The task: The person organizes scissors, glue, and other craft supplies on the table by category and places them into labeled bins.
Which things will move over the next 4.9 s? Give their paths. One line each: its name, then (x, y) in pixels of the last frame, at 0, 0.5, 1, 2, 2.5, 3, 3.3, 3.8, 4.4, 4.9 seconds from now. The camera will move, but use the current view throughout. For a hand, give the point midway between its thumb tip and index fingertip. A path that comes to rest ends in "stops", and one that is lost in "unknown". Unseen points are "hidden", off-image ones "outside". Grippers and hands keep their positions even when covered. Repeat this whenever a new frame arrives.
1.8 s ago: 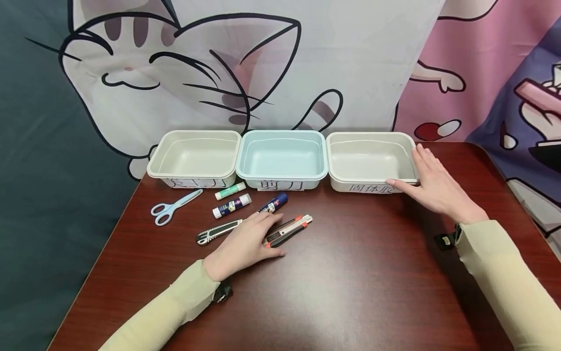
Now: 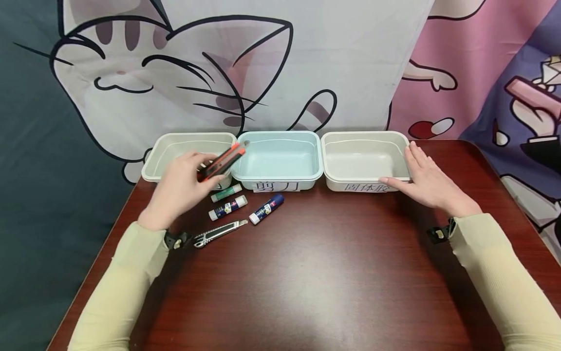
red and black utility knife: (220, 163) (188, 147) (194, 151) (196, 164) stops
left hand: (219, 168) (184, 152) (188, 154) (193, 153) (183, 146) (186, 166) (186, 178) (179, 200) (163, 212) (165, 214)

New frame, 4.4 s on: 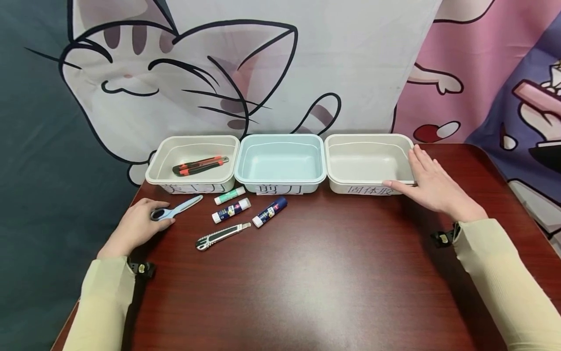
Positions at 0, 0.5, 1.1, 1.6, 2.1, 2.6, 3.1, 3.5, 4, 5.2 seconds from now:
white and black utility knife: (224, 235) (224, 235) (224, 235) (224, 235) (223, 233) (224, 227) (212, 188) (199, 163) (200, 164) (201, 173)
left hand: (168, 214) (169, 215) (168, 214) (212, 231) (216, 238) (218, 230) (207, 190) (193, 166) (196, 167) (188, 156)

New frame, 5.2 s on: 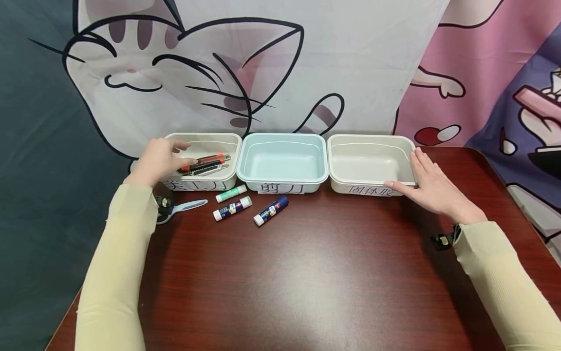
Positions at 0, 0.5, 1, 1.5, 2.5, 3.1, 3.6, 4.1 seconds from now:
left hand: (191, 153) (175, 142) (181, 156) (184, 174) (185, 206) (172, 208) (169, 217) (168, 219)

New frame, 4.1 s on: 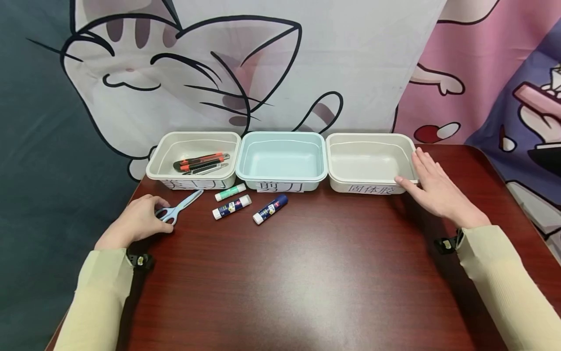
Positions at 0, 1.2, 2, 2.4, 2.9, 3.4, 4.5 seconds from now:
light blue scissors: (178, 209) (188, 209) (211, 194) (234, 189) (255, 181) (264, 166) (284, 161)
left hand: (167, 218) (178, 219) (199, 203) (222, 198) (244, 190) (254, 174) (275, 163)

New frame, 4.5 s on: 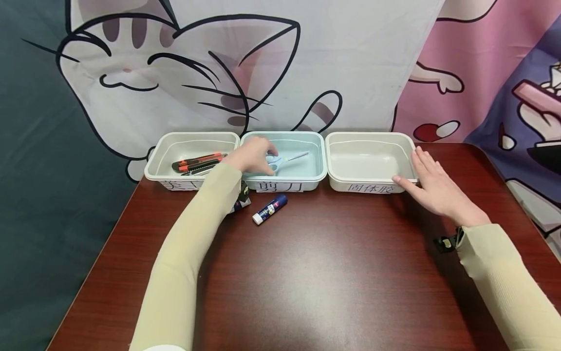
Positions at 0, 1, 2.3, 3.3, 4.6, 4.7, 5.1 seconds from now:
blue-capped glue stick: (270, 210) (270, 210) (270, 210) (271, 208) (279, 208) (282, 207) (293, 204)
left hand: (274, 163) (276, 151) (272, 195) (280, 204) (285, 204) (288, 203) (299, 197)

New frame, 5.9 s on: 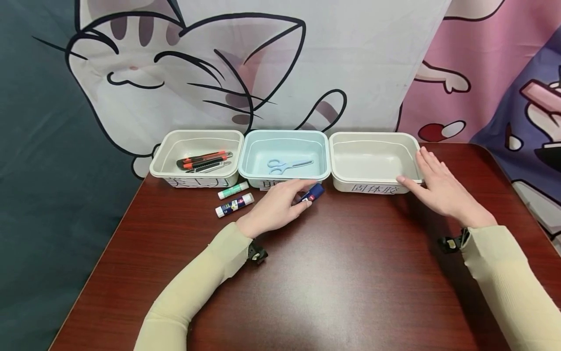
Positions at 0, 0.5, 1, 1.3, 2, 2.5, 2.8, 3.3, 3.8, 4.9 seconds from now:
blue-capped glue stick: (308, 199) (325, 185) (335, 160) (339, 146) (346, 142) (392, 169) stops
left hand: (315, 191) (330, 175) (339, 148) (341, 136) (344, 131) (348, 131) (351, 133) (345, 136) (319, 140) (254, 174)

